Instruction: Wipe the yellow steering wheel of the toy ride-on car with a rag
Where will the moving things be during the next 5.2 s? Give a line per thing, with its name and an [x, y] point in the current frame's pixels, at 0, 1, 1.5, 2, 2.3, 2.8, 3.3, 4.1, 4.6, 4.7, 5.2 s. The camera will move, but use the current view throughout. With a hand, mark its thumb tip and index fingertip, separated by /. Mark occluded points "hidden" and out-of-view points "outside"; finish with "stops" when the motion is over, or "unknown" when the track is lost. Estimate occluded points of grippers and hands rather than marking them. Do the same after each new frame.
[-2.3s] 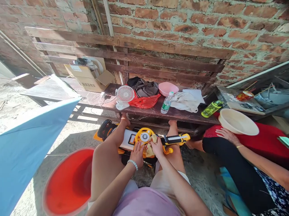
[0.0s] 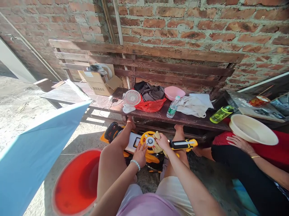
pale yellow patterned rag: [157, 142] [154, 156] [145, 144] [154, 153] [161, 147] [149, 154] [147, 142] [147, 141] [150, 141] [149, 141] [151, 152]
left hand: [144, 158]/[147, 147] [141, 157]/[142, 145] [140, 152]/[144, 151] [142, 153]/[145, 150] [144, 162]/[147, 150] [141, 162]/[147, 150] [143, 164]/[147, 150] [144, 164]/[147, 149] [143, 165]/[147, 150] [143, 165]/[148, 150] [145, 163]/[149, 150]
right hand: [158, 139]/[158, 134] [153, 151]/[154, 144] [145, 149]/[142, 145] [159, 156]/[154, 149] [163, 152]/[161, 143] [153, 159]/[150, 150] [151, 145]/[147, 139] [150, 145]/[147, 143] [153, 141]/[150, 134] [152, 146]/[149, 141] [155, 156]/[151, 150]

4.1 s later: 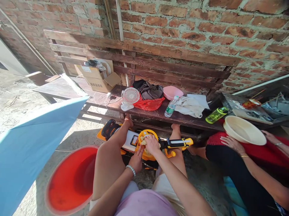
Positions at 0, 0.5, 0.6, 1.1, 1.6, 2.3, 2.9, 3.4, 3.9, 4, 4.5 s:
pale yellow patterned rag: [144, 139] [147, 139] [146, 139] [148, 150] [152, 142] [150, 139] [148, 147] [172, 137] [167, 142] [167, 143] [173, 143]
right hand: [147, 143]/[145, 141] [150, 139]/[147, 132] [149, 144]/[147, 139] [152, 154]/[148, 148] [153, 139]/[150, 134] [152, 135]/[151, 132] [150, 151]/[149, 145] [173, 137]/[173, 130] [167, 137]/[167, 139] [168, 135]/[167, 137] [174, 137]/[174, 138]

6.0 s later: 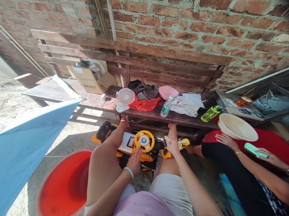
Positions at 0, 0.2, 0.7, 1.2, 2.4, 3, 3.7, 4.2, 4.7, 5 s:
pale yellow patterned rag: [168, 143] [170, 142] [177, 141] [169, 142] [161, 144] [162, 142] [160, 142] [165, 142] [161, 145] [166, 142]
right hand: [167, 138]/[166, 138] [169, 139]/[168, 139] [176, 138]/[177, 139] [169, 137]/[169, 140] [160, 141]/[159, 140] [163, 141]/[159, 138] [161, 139]/[159, 138] [167, 140]/[164, 137] [162, 144]/[160, 143] [169, 137]/[168, 135]

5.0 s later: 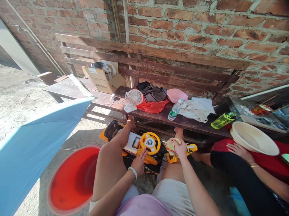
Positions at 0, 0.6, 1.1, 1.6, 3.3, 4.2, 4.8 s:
pale yellow patterned rag: [173, 146] [177, 148] [176, 147] [166, 152] hidden [183, 165] [178, 162]
right hand: [175, 141]/[174, 140] [178, 143]/[177, 144] [179, 141]/[178, 138] [167, 150]/[163, 146] unknown

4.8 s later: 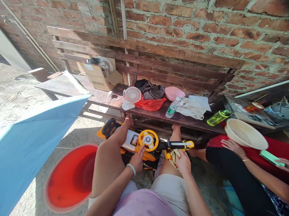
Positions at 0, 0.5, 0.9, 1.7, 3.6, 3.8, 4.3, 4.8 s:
pale yellow patterned rag: [175, 158] [156, 168] [159, 144] [160, 143] [153, 162] [157, 144] [158, 141] [156, 154]
right hand: [176, 154]/[175, 151] [155, 158]/[155, 158] [160, 144]/[159, 139] [159, 150]/[156, 147] [153, 154]/[154, 151] [158, 145]/[157, 138] [155, 139]/[159, 137] [157, 150]/[157, 149]

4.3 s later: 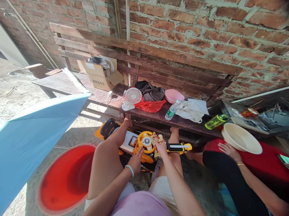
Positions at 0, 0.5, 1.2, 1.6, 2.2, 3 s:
pale yellow patterned rag: [157, 143] [155, 157] [155, 157] [155, 157] [154, 156] [153, 137]
right hand: [155, 141]/[158, 140] [156, 153]/[156, 152] [149, 159]/[146, 153] [158, 150]/[159, 147] [155, 151]/[154, 148] [152, 140]/[152, 133]

